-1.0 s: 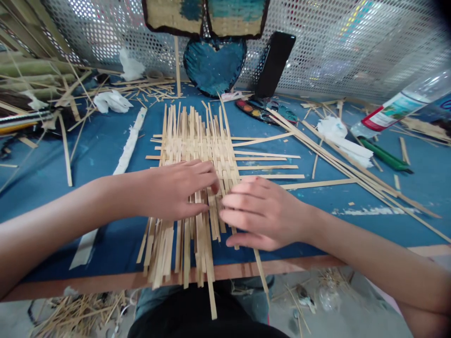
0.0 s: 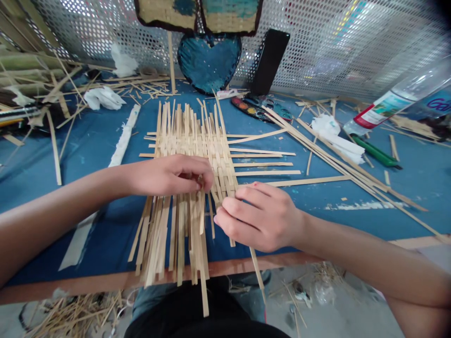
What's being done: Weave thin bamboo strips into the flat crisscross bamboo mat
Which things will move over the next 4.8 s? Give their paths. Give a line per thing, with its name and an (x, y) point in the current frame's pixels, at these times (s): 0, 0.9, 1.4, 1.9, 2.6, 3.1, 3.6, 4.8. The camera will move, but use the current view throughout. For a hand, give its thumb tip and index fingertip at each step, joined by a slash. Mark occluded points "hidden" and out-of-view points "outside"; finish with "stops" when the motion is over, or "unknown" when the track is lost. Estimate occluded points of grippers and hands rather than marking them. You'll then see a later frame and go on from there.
left hand: (199, 188)/(204, 197) (196, 190)/(207, 204) (198, 186)/(199, 196) (199, 183)/(196, 191) (198, 183)/(198, 192) (198, 182)/(197, 192) (200, 181)/(197, 190) (196, 180)/(195, 188)
right hand: (218, 217)/(221, 215) (243, 187)/(244, 189) (239, 188)/(240, 190) (238, 192)/(238, 189) (225, 209)/(223, 203) (199, 235)/(203, 229) (188, 204)/(194, 200) (210, 223)/(198, 205)

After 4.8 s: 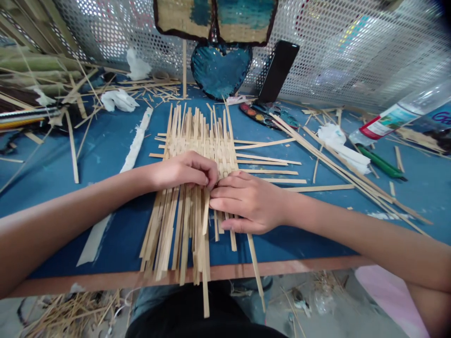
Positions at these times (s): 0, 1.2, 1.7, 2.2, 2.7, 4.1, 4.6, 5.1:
left hand: (208, 184)/(206, 191) (191, 183)/(203, 201) (188, 204)/(201, 215) (186, 203)/(199, 213) (187, 204)/(213, 210) (187, 208)/(218, 207) (191, 208)/(217, 206) (190, 207)/(213, 207)
right hand: (221, 226)/(209, 208) (223, 209)/(214, 210) (225, 207)/(213, 209) (223, 205)/(210, 205) (270, 190)/(269, 185) (263, 189)/(267, 194) (263, 193)/(265, 194) (255, 196)/(257, 194)

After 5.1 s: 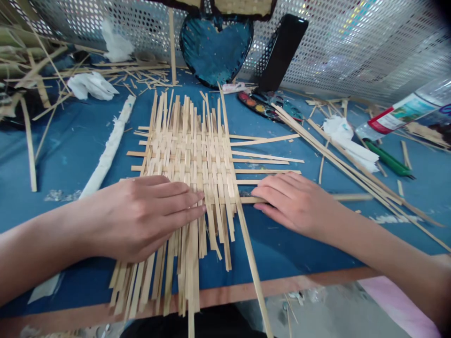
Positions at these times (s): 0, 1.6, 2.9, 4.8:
long thin bamboo strip: (289, 199) (286, 202) (300, 205) (300, 205)
right hand: (255, 201)/(257, 199) (240, 202)/(249, 203) (218, 223)/(199, 216) (219, 222)/(201, 218)

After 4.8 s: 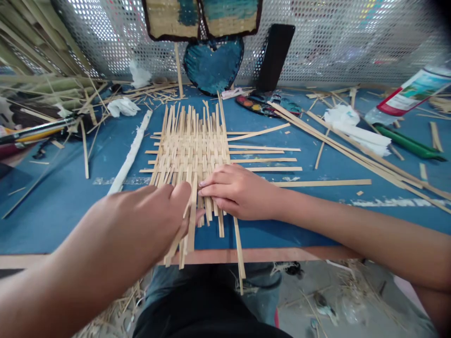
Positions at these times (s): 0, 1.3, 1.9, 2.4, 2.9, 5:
long thin bamboo strip: (288, 184) (277, 183) (271, 183) (267, 183) (259, 182) (270, 185)
right hand: (213, 199)/(199, 198) (262, 184)/(264, 186) (259, 179)/(263, 189) (257, 180)/(260, 186) (241, 187)/(241, 187) (194, 227)/(180, 209)

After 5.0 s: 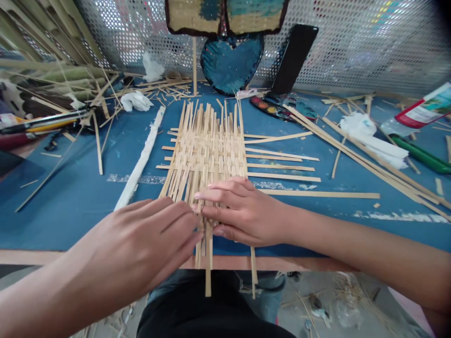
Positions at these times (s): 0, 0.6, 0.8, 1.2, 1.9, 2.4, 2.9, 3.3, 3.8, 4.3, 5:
long thin bamboo strip: (292, 193) (292, 193) (292, 193) (292, 193) (292, 193) (292, 193) (292, 193) (292, 193) (287, 190) (284, 190) (278, 191)
left hand: (196, 238)/(194, 230) (188, 222)/(189, 210) (188, 218)/(191, 205) (183, 224)/(178, 233) (192, 230)/(187, 224) (191, 216)/(189, 215) (192, 216)/(201, 204) (197, 192)/(200, 191) (197, 185)/(196, 183) (196, 184)/(196, 183) (189, 216)/(199, 181)
right hand: (214, 232)/(198, 211) (213, 237)/(197, 208) (212, 238)/(198, 207) (212, 238)/(198, 209) (211, 234)/(197, 206) (212, 232)/(199, 203) (212, 231)/(196, 200) (224, 216)/(205, 190) (288, 192)/(288, 194) (286, 189)/(283, 192) (277, 193)/(277, 192)

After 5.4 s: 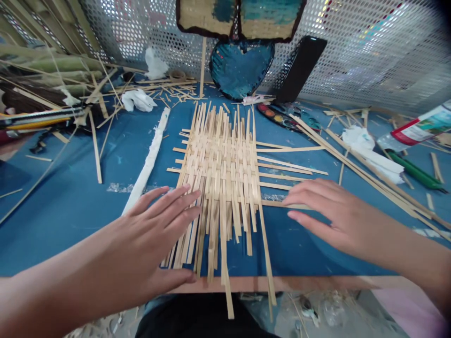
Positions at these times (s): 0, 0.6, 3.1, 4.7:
left hand: (192, 274)/(200, 211) (201, 264)/(206, 233) unknown
right hand: (291, 216)/(282, 209) (221, 235)/(204, 215) (223, 238)/(201, 226) (217, 239)/(195, 214)

